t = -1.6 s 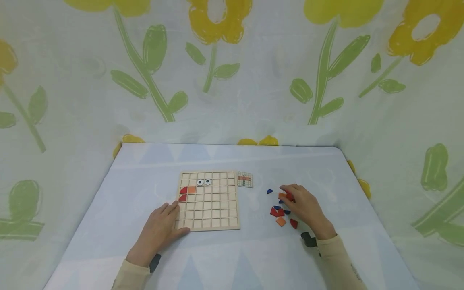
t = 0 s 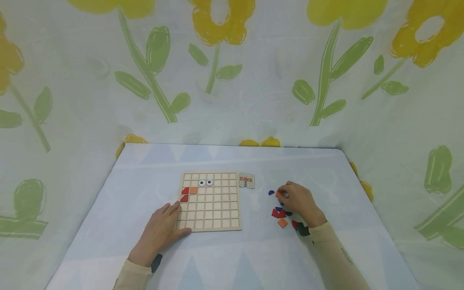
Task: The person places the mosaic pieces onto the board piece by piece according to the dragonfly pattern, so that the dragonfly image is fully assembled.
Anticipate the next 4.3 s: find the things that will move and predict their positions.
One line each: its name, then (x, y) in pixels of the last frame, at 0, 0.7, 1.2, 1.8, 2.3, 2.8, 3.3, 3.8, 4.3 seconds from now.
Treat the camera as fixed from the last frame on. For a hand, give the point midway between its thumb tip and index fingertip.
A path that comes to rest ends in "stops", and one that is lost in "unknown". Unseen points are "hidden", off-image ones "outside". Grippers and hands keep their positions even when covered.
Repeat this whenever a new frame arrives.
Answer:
orange square tile: (278, 194) (278, 195) (243, 183) (202, 188) (193, 196) stops
right hand: (278, 197) (277, 196) (241, 184) (198, 191) (189, 198) (190, 200) (190, 199) (193, 188) (220, 172)

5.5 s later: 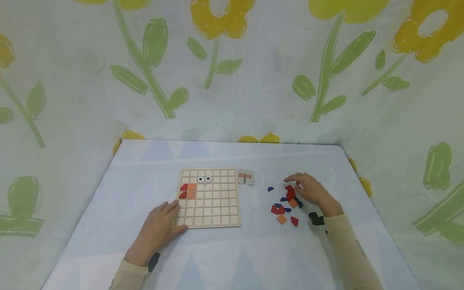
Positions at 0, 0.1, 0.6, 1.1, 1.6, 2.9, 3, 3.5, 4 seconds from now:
red quarter-circle tile: (289, 188) (289, 188) (288, 187) (284, 189) (284, 189) (228, 176) (221, 176) (203, 185) (200, 186)
right hand: (289, 186) (289, 188) (288, 188) (283, 190) (284, 190) (227, 178) (220, 179) (199, 188) (198, 190)

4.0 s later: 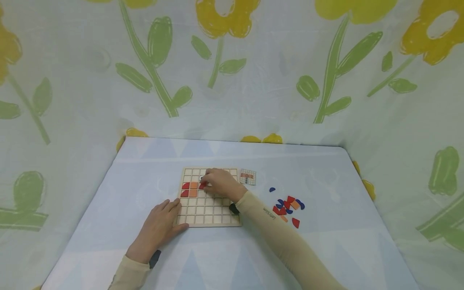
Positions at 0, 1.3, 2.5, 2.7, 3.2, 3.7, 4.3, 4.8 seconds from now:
red quarter-circle tile: (291, 199) (291, 199) (291, 199) (291, 199) (288, 197) (285, 193) (283, 191) (282, 191)
right hand: (200, 189) (202, 186) (289, 198) (291, 203) (289, 199) (282, 195) stops

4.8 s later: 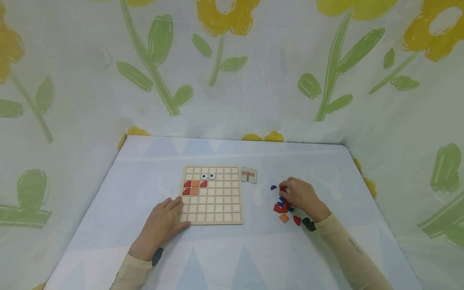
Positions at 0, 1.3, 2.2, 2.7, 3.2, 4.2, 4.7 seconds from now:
red quarter-circle tile: (283, 188) (280, 189) (249, 178) (225, 171) (212, 178) (211, 183) (211, 183)
right hand: (280, 192) (278, 192) (247, 180) (222, 173) (207, 182) stops

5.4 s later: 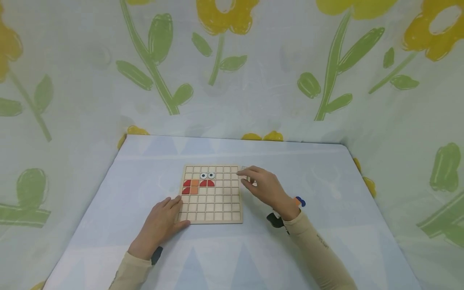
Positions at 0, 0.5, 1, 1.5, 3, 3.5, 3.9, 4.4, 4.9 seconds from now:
red quarter-circle tile: (287, 201) (287, 201) (287, 200) (288, 198) (266, 184) (236, 181) (221, 179) (209, 183) (203, 188)
right hand: (238, 179) (281, 193) (287, 201) (286, 202) (264, 189) (234, 185) (219, 182) (205, 186) (200, 191)

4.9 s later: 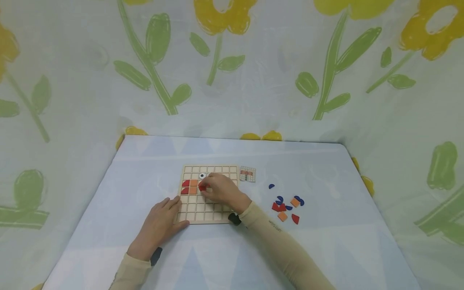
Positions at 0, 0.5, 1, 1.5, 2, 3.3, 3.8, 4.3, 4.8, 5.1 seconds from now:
right hand: (199, 191) (199, 192) (198, 192) (200, 193) (225, 194) (270, 208) (270, 209) (267, 205) stops

